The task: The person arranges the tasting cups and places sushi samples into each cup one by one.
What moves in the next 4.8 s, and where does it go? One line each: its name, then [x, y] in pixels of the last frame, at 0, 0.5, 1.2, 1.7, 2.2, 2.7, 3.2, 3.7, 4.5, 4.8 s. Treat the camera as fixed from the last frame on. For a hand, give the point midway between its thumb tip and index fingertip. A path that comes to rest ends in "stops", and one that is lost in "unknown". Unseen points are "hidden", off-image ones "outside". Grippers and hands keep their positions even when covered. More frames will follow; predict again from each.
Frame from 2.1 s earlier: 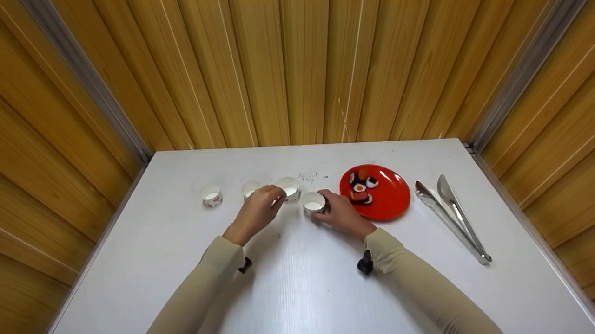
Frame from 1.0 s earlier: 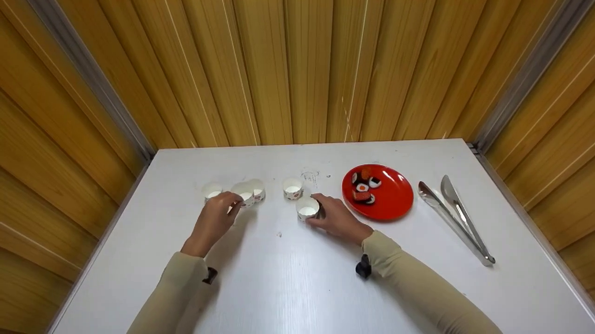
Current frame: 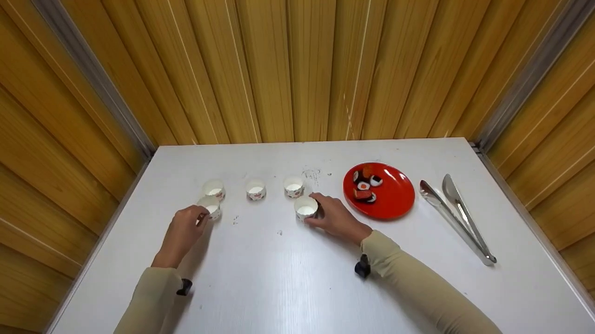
left hand: [213, 220] [211, 223] [211, 223] [217, 212] [248, 202] [285, 202] [305, 214] [310, 219] stops

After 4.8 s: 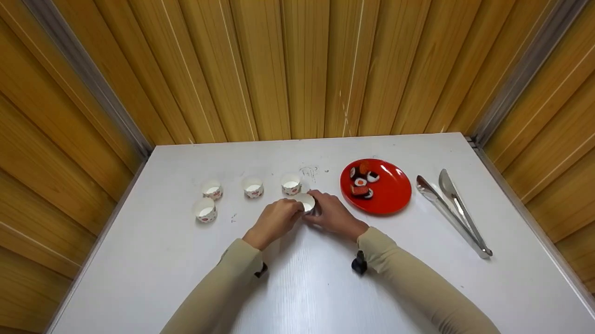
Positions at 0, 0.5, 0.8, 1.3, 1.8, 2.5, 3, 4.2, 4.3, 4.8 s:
white floral paper cup: hidden hidden [304, 202] [300, 194] [291, 187] [262, 187] [249, 194] [243, 209] stops
left hand: [306, 217] [306, 217] [306, 216] [304, 209] [294, 201] [266, 200] [253, 205] [244, 220] stops

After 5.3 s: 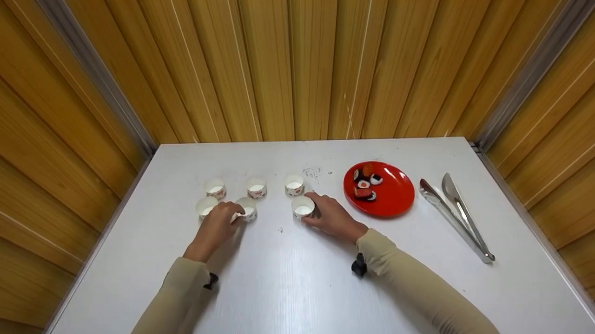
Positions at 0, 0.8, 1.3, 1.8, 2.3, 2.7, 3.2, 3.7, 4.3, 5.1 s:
left hand: [247, 220] [248, 220] [246, 215] [242, 216] [240, 217] [241, 215] [242, 215] [237, 211] [221, 203] [214, 205]
right hand: [306, 212] [304, 210] [318, 208] [343, 205] [371, 205] [389, 206] [405, 209] [426, 208] [445, 208] [454, 206]

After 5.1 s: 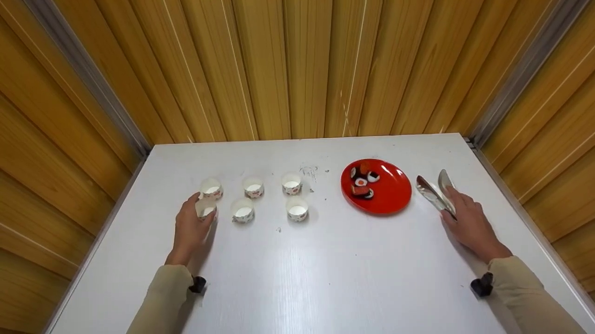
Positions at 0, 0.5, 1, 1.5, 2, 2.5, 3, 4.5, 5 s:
metal tongs: [454, 210] [454, 210] [453, 209] [454, 209] [458, 204] [457, 186] [426, 177] [398, 179] [398, 179]
right hand: [450, 202] [451, 203] [451, 204] [452, 204] [456, 199] [453, 189] [427, 183] [398, 187] [398, 187]

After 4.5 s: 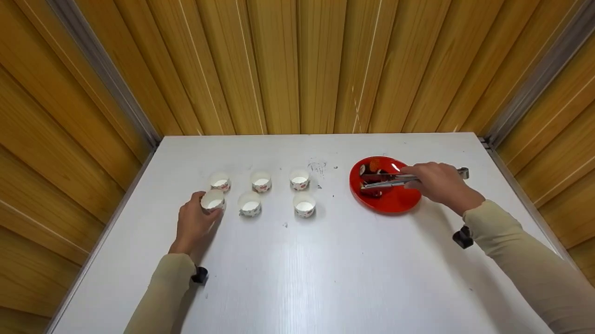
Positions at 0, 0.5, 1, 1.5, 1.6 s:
metal tongs: [409, 178] [409, 178] [409, 176] [396, 165] [392, 164]
red-topped sushi piece: [369, 186] [368, 186] [367, 182] [355, 173] [350, 172]
right hand: [409, 186] [409, 186] [409, 183] [397, 171] [391, 169]

